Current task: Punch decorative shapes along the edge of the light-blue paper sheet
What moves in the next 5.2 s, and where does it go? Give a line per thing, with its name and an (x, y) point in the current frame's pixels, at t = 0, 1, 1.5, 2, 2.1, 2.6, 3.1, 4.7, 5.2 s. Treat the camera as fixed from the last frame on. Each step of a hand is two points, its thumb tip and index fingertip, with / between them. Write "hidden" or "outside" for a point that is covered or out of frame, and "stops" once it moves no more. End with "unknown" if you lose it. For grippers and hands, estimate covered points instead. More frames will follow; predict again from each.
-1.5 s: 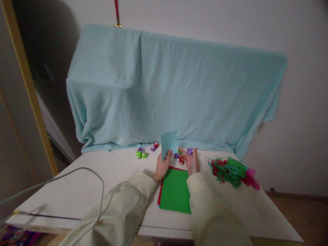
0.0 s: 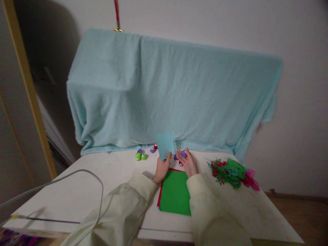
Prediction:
light-blue paper sheet: (166, 144) (172, 150) (173, 149) (174, 150) (175, 150) (174, 150) (175, 152) (173, 150) (172, 150)
purple craft punch: (183, 154) (192, 152) (190, 151) (187, 150) (187, 150) (187, 149) (185, 150) (184, 151) (180, 153)
right hand: (188, 149)/(184, 152) (196, 150)/(192, 149) (193, 150)/(191, 150) (185, 151)/(188, 147) (185, 151)/(188, 147) (187, 151)/(189, 148) (185, 152)/(186, 147) (183, 153)/(185, 148) (179, 155)/(180, 150)

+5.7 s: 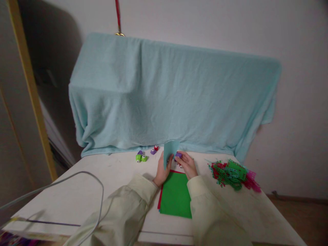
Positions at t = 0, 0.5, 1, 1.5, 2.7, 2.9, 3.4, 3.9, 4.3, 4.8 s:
light-blue paper sheet: (170, 151) (172, 151) (174, 152) (175, 153) stops
right hand: (178, 158)/(178, 152) (177, 158)/(179, 151) (179, 156)/(181, 150) (182, 155)/(183, 149) stops

